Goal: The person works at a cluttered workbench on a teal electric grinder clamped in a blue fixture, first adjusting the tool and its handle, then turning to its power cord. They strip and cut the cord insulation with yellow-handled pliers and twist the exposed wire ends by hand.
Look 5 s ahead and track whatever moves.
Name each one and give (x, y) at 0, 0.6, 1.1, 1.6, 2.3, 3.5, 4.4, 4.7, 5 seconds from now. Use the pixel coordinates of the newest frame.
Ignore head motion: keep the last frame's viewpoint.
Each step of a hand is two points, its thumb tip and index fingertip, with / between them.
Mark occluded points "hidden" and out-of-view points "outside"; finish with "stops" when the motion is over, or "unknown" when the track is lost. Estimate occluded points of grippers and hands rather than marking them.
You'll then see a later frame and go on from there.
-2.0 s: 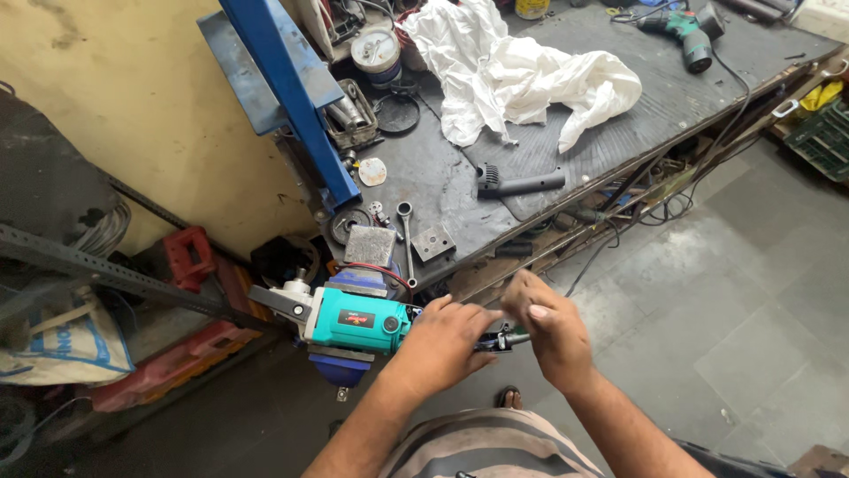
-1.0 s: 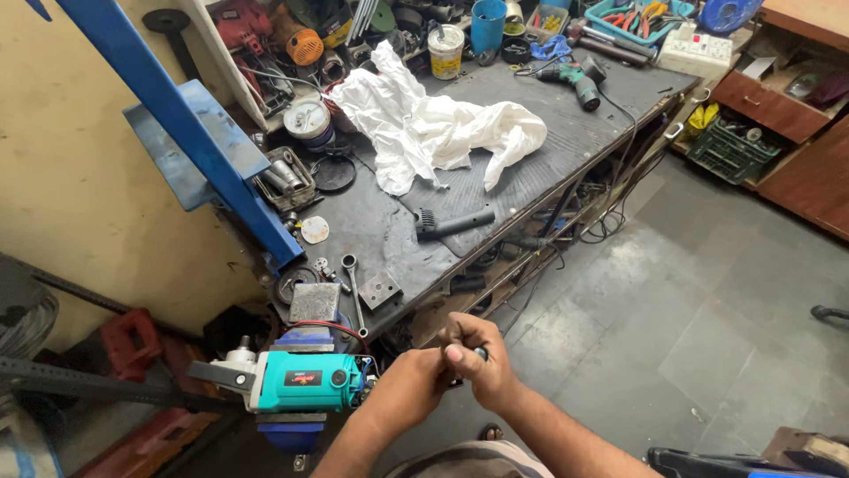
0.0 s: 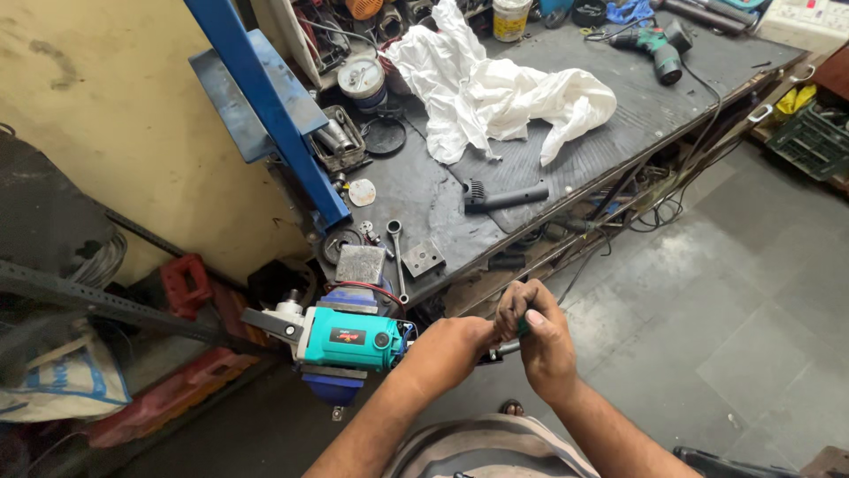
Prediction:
green-handled screwdriver: (523, 325) (519, 329) (517, 331) (510, 329) (541, 329) (515, 344) (514, 354) (513, 358) (526, 342)
left hand: (482, 343)/(494, 337) (497, 347)/(534, 325) (526, 358)/(533, 316) (519, 343)/(538, 306) (493, 353)/(491, 346) (494, 339)/(528, 307) (514, 366)/(536, 325) (549, 364)/(517, 332) (540, 380)/(550, 344)
right hand: (534, 317)/(521, 317) (532, 320)/(507, 308) (506, 337)/(505, 323) (500, 341)/(503, 336) (513, 346)/(510, 333) (504, 361)/(500, 350) (510, 362)/(509, 338) (507, 368)/(508, 344) (514, 360)/(512, 340)

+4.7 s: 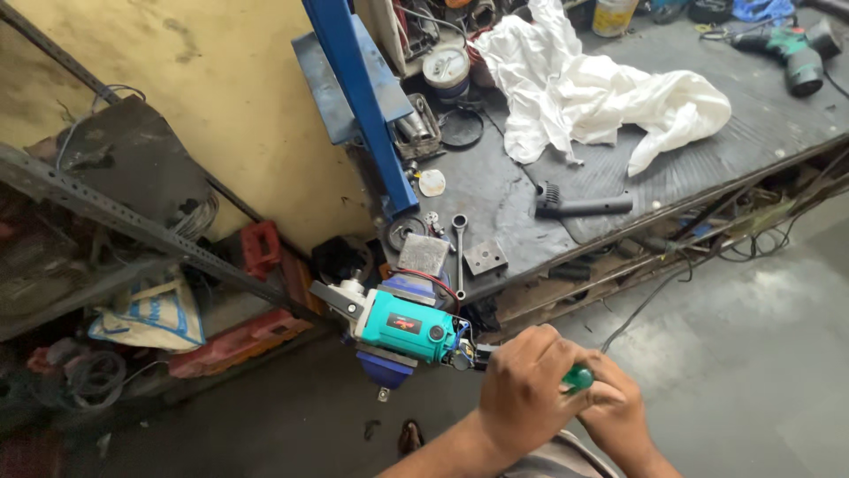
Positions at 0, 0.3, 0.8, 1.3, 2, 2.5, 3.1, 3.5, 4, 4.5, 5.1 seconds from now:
green-handled screwdriver: (577, 380) (596, 366) (597, 377) (598, 388) (517, 332) (450, 344) (399, 388) (396, 378) (464, 417) (488, 426) (560, 374)
black power cord: (637, 312) (637, 312) (637, 312) (637, 312) (637, 312) (637, 312) (637, 312) (637, 312) (578, 305) (563, 303) (635, 330)
left hand: (617, 394)/(585, 354) (605, 410)/(624, 375) (583, 394)/(615, 356) (590, 397)/(634, 354) (546, 343)/(520, 300) (421, 308)/(416, 285) (399, 351)/(406, 334) (410, 377)/(415, 363) (484, 423)/(474, 415) (508, 431)/(508, 389) (565, 389)/(578, 347)
right hand: (563, 386)/(568, 361) (573, 380)/(573, 358) (575, 376)/(573, 362) (562, 379)/(563, 379) (549, 383)/(544, 354) (547, 382)/(548, 365) (500, 228)/(505, 225) (507, 215)/(507, 204) (521, 386)/(521, 356) (534, 387)/(534, 373) (681, 393)/(678, 387)

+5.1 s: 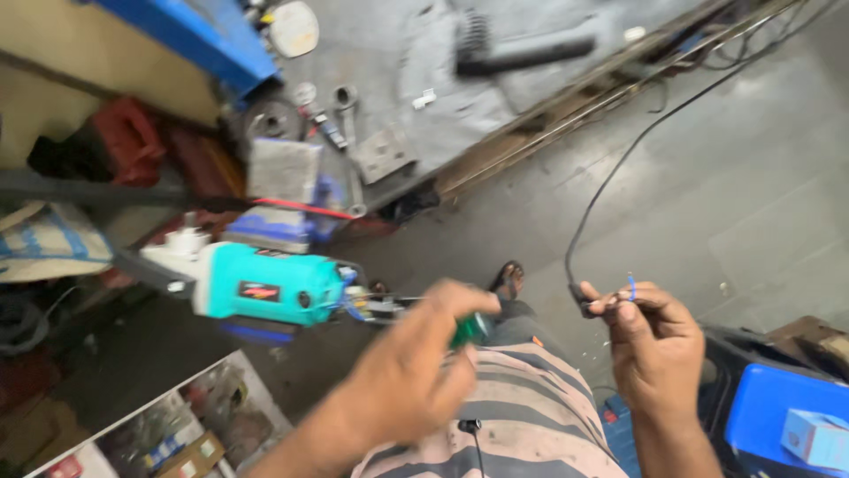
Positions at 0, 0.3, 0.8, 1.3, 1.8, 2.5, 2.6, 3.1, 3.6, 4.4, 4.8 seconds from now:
green-handled screwdriver: (467, 329) (475, 120) (427, 78) stops
black power cord: (573, 252) (697, 243) (731, 159) (784, 7) outside outside outside outside outside outside outside
left hand: (470, 356)/(488, 304) (488, 139)/(497, 69) (605, 77)/(597, 46) (768, 56)/(761, 82) (795, 34)/(802, 7) outside outside outside outside outside outside
right hand: (621, 306)/(620, 301) (679, 310)/(688, 300) (759, 228)/(758, 223) (801, 84)/(786, 87) (837, 90)/(808, 77) outside outside outside outside outside outside

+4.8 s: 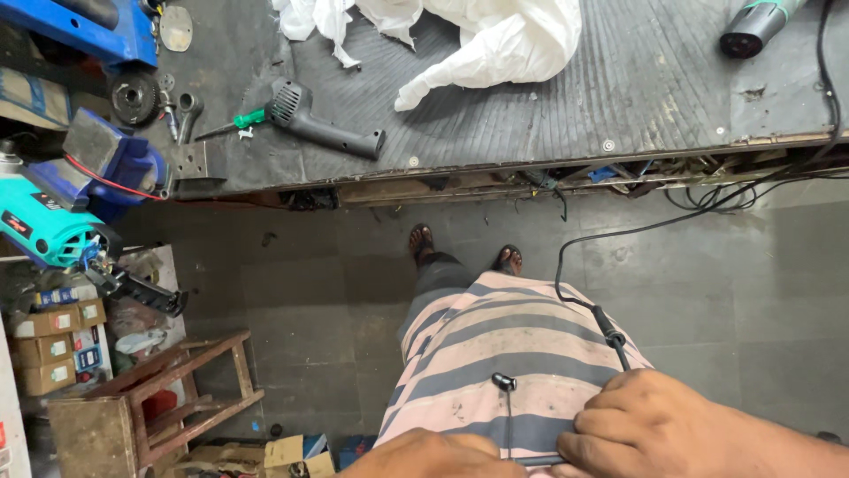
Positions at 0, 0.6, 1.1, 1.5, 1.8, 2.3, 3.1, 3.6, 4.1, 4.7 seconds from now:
black power cord: (561, 295) (559, 284) (564, 282) (577, 286) (571, 277) (582, 278) (614, 281) (567, 274) (557, 282) (557, 285)
left hand: outside (469, 410)/(475, 361) (509, 418)/(527, 407) (491, 346)/(504, 322) (500, 352)/(520, 344) (507, 426)/(507, 414) (316, 347)/(327, 328) (438, 413)/(442, 407) (476, 427)/(474, 422) (549, 403)/(548, 384)
right hand: (565, 472)/(565, 441) (571, 390)/(573, 384) (552, 377)/(552, 364) (541, 344)/(542, 341) (551, 351)/(552, 346) (559, 374)/(562, 362) (657, 370)/(656, 352) (606, 340)/(596, 328) (567, 389)/(565, 367) (574, 404)/(573, 386)

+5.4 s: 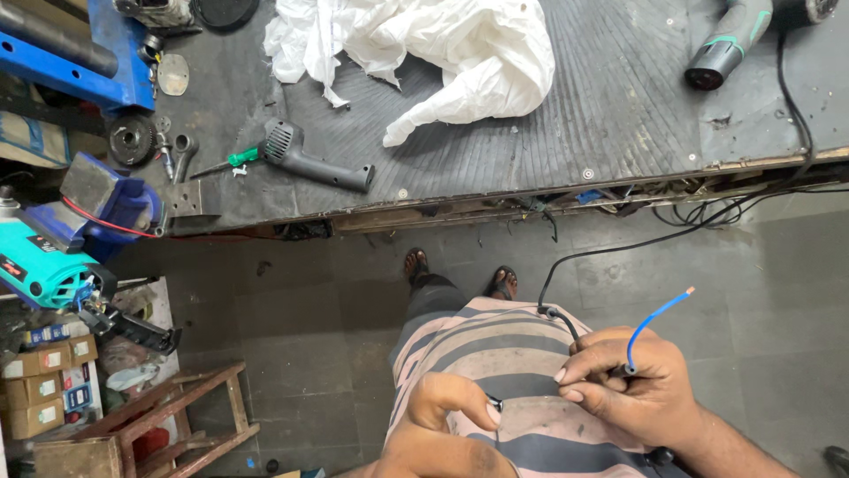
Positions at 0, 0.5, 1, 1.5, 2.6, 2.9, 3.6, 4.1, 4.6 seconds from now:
black power cord: (543, 308) (541, 304) (542, 300) (538, 301) (534, 305) (552, 284) (550, 339) (498, 305) (489, 302)
left hand: outside/(502, 475) outside/(505, 477) (500, 344)/(507, 336) (476, 355)/(480, 320) (490, 285)/(502, 274) (518, 307)/(539, 317) (444, 274)/(452, 288) (347, 255)/(366, 271) (365, 248)/(382, 244)
right hand: (572, 395)/(571, 378) (569, 383)/(568, 367) (570, 356)/(562, 345) (552, 349)/(556, 358) (526, 363)/(536, 371) (522, 373)/(535, 382) (534, 357)/(543, 350) (549, 323)/(540, 313) (542, 310)/(533, 306)

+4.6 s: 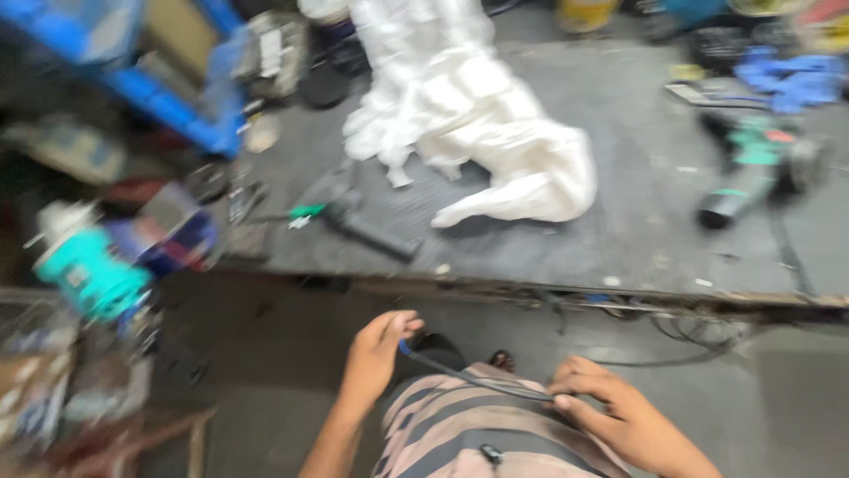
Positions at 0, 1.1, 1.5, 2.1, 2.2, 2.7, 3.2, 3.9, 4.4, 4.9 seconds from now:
black power cord: (511, 389) (655, 412) outside (706, 230) (713, 220) (670, 183) (751, 166) (679, 195) (534, 253) (574, 314)
yellow-handled pliers: hidden outside outside outside outside outside outside (612, 298) (577, 312) (479, 256)
left hand: (400, 316)/(413, 315) (617, 347)/(595, 339) outside (558, 238)/(568, 207) (575, 245)/(582, 221) outside outside (657, 308)/(635, 289) (597, 325)/(581, 286) (497, 263)/(501, 259)

